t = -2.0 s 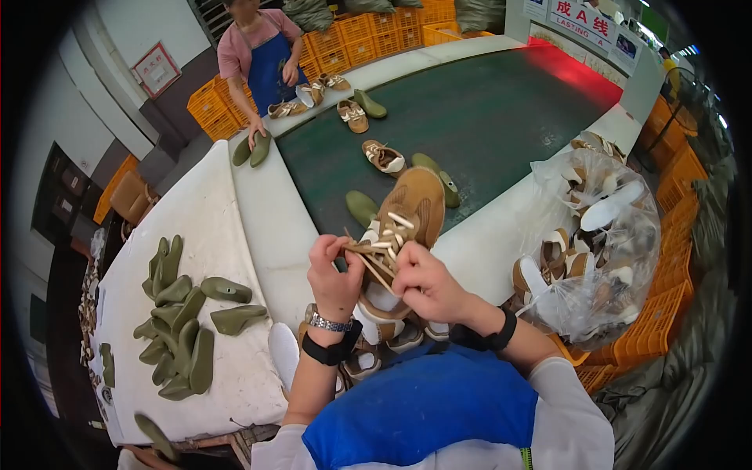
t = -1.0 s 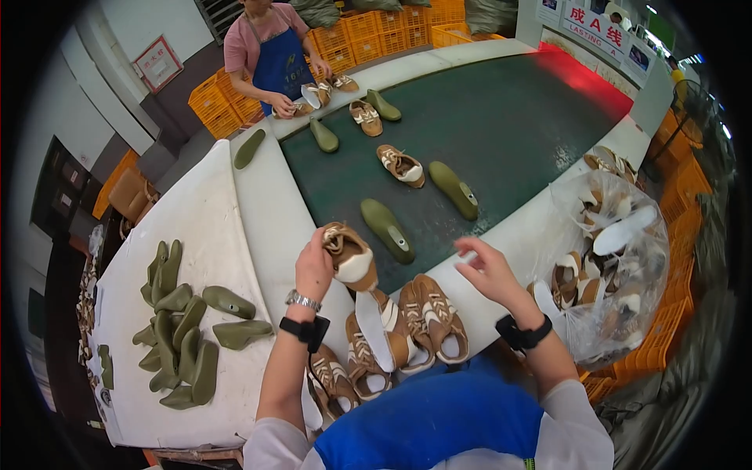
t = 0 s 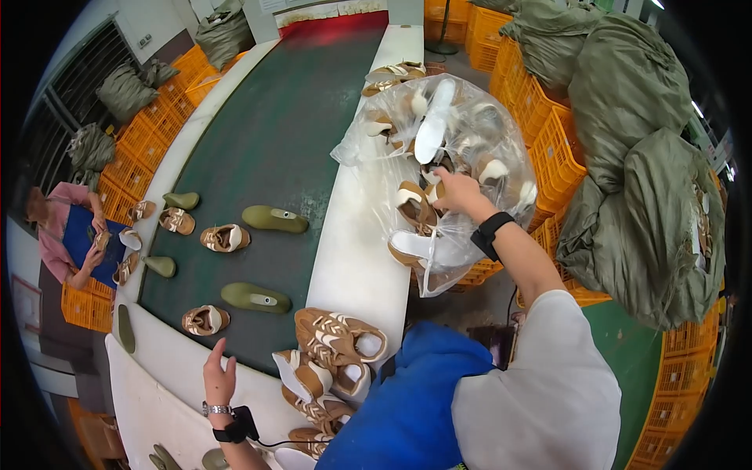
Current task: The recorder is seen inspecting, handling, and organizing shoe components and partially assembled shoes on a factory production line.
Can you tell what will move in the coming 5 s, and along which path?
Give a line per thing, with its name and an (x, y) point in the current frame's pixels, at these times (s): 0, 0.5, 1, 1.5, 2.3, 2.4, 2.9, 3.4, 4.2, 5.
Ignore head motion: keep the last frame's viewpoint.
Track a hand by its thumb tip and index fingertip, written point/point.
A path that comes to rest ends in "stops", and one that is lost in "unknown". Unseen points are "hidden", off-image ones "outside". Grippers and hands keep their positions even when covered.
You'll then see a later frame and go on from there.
brown sneaker upper with white stripes: (437, 188) (355, 229) (333, 268) (352, 304) stops
brown sneaker upper with white stripes: hidden hidden hidden (395, 238) (274, 294) (268, 275) (274, 225) (181, 275) (153, 352) (153, 352)
brown sneaker upper with white stripes: hidden hidden hidden hidden hidden hidden hidden (392, 202) (234, 331) (360, 270)
left hand: (232, 361)/(222, 341) (287, 294)/(284, 263) (292, 319)/(272, 308) (346, 343)/(327, 320) (282, 318)/(264, 320) (295, 305)/(270, 290) (311, 231)/(311, 211) (192, 286)/(159, 282) (280, 333)/(282, 306) (287, 388)/(260, 375)
right hand: (437, 204)/(439, 171) (427, 216)/(418, 162) (371, 288)/(366, 248) (400, 259)/(391, 221) (325, 278)/(314, 252) (309, 298)/(292, 283) (397, 211)/(391, 198) (423, 213)/(421, 179) (272, 308)/(243, 298) (380, 256)/(359, 249)

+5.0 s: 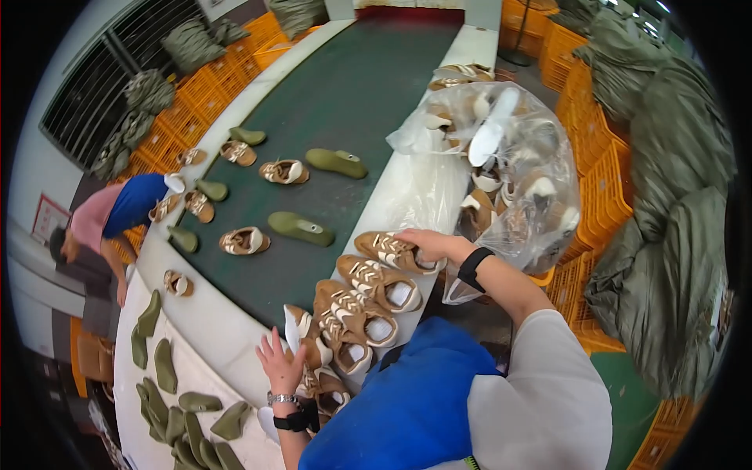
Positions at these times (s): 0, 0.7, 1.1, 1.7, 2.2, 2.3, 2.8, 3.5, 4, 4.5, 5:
brown sneaker upper with white stripes: (476, 214) (418, 164) (306, 289) (197, 313) (179, 308) stops
brown sneaker upper with white stripes: hidden hidden hidden hidden (440, 197) (399, 215) (268, 298) (183, 337) (184, 330) stops
green plastic shoe last: (231, 419) (231, 419) (231, 419) (231, 419) (231, 419) (231, 419) (231, 419) (231, 419) (228, 424) (226, 417) (224, 335)
left hand: (295, 348)/(273, 330) (320, 354)/(293, 325) (261, 300)/(260, 288) (181, 328)/(193, 325) (283, 320)/(284, 307) (296, 316)/(297, 302) (301, 316)/(303, 304) (233, 335)/(226, 331) (274, 436)/(253, 408) (229, 412)/(222, 409) (194, 345)/(203, 341)
right hand: (421, 246)/(402, 233) (443, 154)/(466, 122) (354, 299)/(343, 240) (437, 203)/(441, 185) (454, 188)/(452, 183) (429, 213)/(422, 202) (340, 322)/(325, 308) (490, 184)/(489, 170) (495, 210)/(492, 201) (488, 211)/(484, 203) (346, 291)/(325, 258)

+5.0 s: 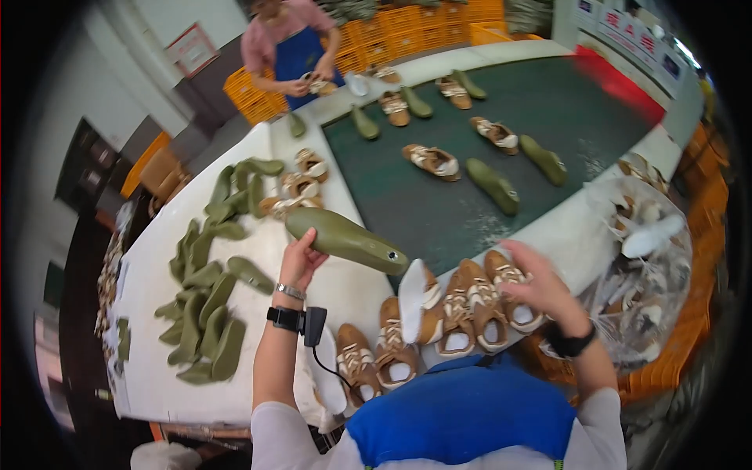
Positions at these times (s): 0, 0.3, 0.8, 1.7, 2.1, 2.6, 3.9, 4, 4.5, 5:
brown sneaker upper with white stripes: (548, 283) (548, 283) (548, 283) (511, 271) (493, 273) (490, 276) (425, 172) stops
green plastic shoe last: (347, 240) (416, 210) (437, 217) (459, 214) stops
brown sneaker upper with white stripes: hidden hidden hidden hidden hidden hidden (574, 322) (574, 322) (567, 323) (581, 287)
left hand: (311, 228)/(318, 230) (382, 212)/(386, 210) (403, 306)/(403, 283) (498, 276)/(498, 258) (462, 279)/(460, 249) (472, 306)/(487, 302) (389, 252)/(400, 235) (393, 267)/(405, 247) (472, 346)/(495, 322) (515, 327)/(521, 262)
right hand: (506, 283)/(508, 245) (430, 234)/(433, 211) (454, 227)/(454, 225) (523, 285)/(527, 270) (506, 302)/(492, 292) (522, 282)/(530, 265) (625, 295)/(628, 285) (621, 303)/(623, 296) (576, 325)/(579, 316) (636, 245)/(625, 250)

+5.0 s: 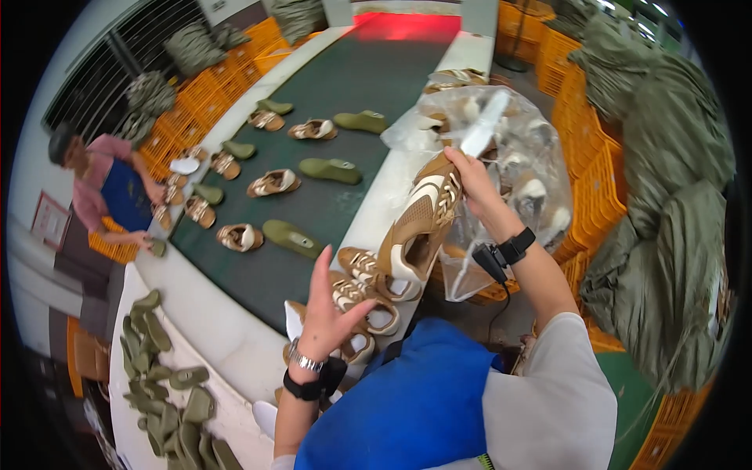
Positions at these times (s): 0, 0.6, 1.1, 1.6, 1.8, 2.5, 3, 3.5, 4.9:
brown sneaker upper with white stripes: (423, 223) (258, 274) (178, 296) stops
brown sneaker upper with white stripes: hidden hidden hidden (505, 205) (507, 209) (467, 175) (324, 260) (195, 318) (171, 329)
left hand: (370, 306)/(331, 253) (253, 315)/(261, 302) (229, 309)/(232, 305) (333, 348)/(333, 320) (360, 354)/(363, 326) (354, 352)/(355, 327) (351, 303)/(328, 267) (204, 327)/(213, 318) (363, 299)/(338, 260)
right hand: (447, 150)/(443, 161) (382, 236)/(376, 229) (514, 214)/(513, 213) (516, 201)/(513, 191) (495, 203)/(488, 194) (484, 180)/(484, 171) (366, 234)/(354, 242) (429, 228)/(423, 217) (414, 212)/(400, 222)

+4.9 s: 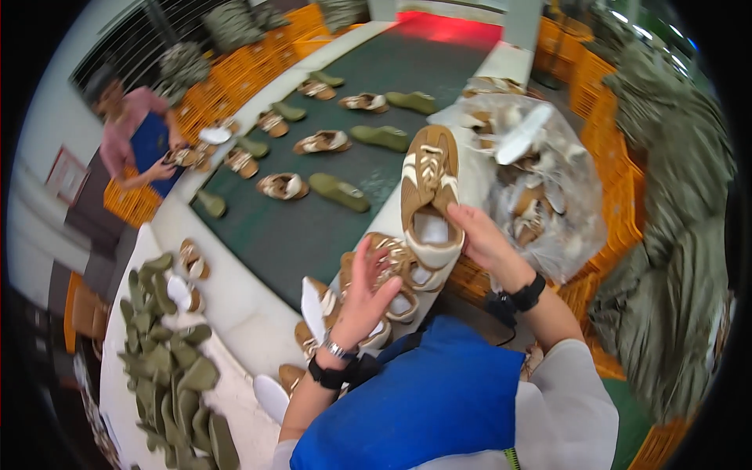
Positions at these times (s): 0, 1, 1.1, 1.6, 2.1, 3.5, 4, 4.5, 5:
brown sneaker upper with white stripes: (431, 196) (204, 266) stops
brown sneaker upper with white stripes: hidden hidden (532, 227) (540, 217) (418, 209) (305, 303) (296, 276) (296, 272) (305, 276)
left hand: (391, 280)/(370, 241) (258, 282)/(260, 274) (299, 295)/(296, 279) (379, 324)/(383, 304) (407, 290)/(398, 266) (277, 294)/(303, 278) (296, 304)/(274, 285) (284, 305)/(276, 295) (288, 307)/(281, 291)
right hand: (450, 203)/(434, 212) (543, 236)/(552, 222) (540, 242)/(547, 239) (541, 242)/(541, 237) (495, 203)/(466, 208) (322, 299)/(309, 279) (329, 289)/(315, 269) (337, 283)/(305, 278) (338, 295)/(317, 294)

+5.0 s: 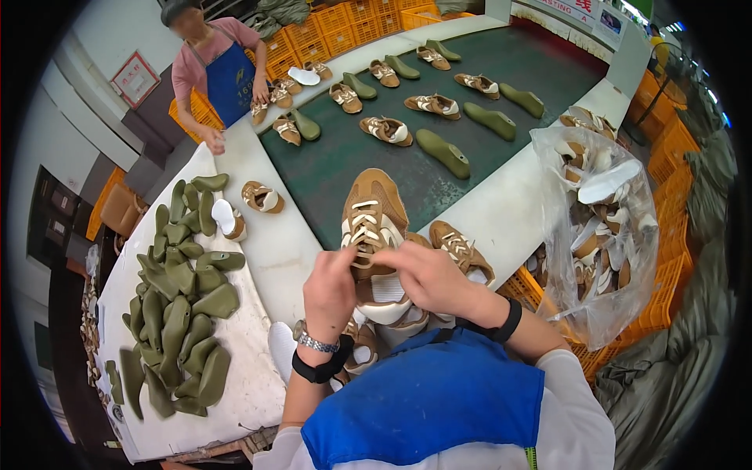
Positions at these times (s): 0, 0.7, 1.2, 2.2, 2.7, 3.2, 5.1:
brown sneaker upper with white stripes: (377, 244) (341, 255) (488, 195) (499, 188) (480, 156) (344, 155) (349, 155)
green plastic shoe last: (220, 261) (220, 261) (220, 261) (287, 244) (388, 181) (395, 178) (395, 178)
left hand: (347, 269)/(347, 251) (347, 270)/(354, 259) (255, 262)/(241, 248) (289, 271)/(285, 268) (408, 221)/(406, 210) (301, 310)/(296, 286) (288, 235)/(279, 206)
right hand: (404, 275)/(384, 266) (391, 308)/(379, 280) (496, 223)/(507, 213) (490, 233)/(502, 228) (482, 220)/(492, 208) (366, 188)/(358, 174) (524, 277)/(520, 269)

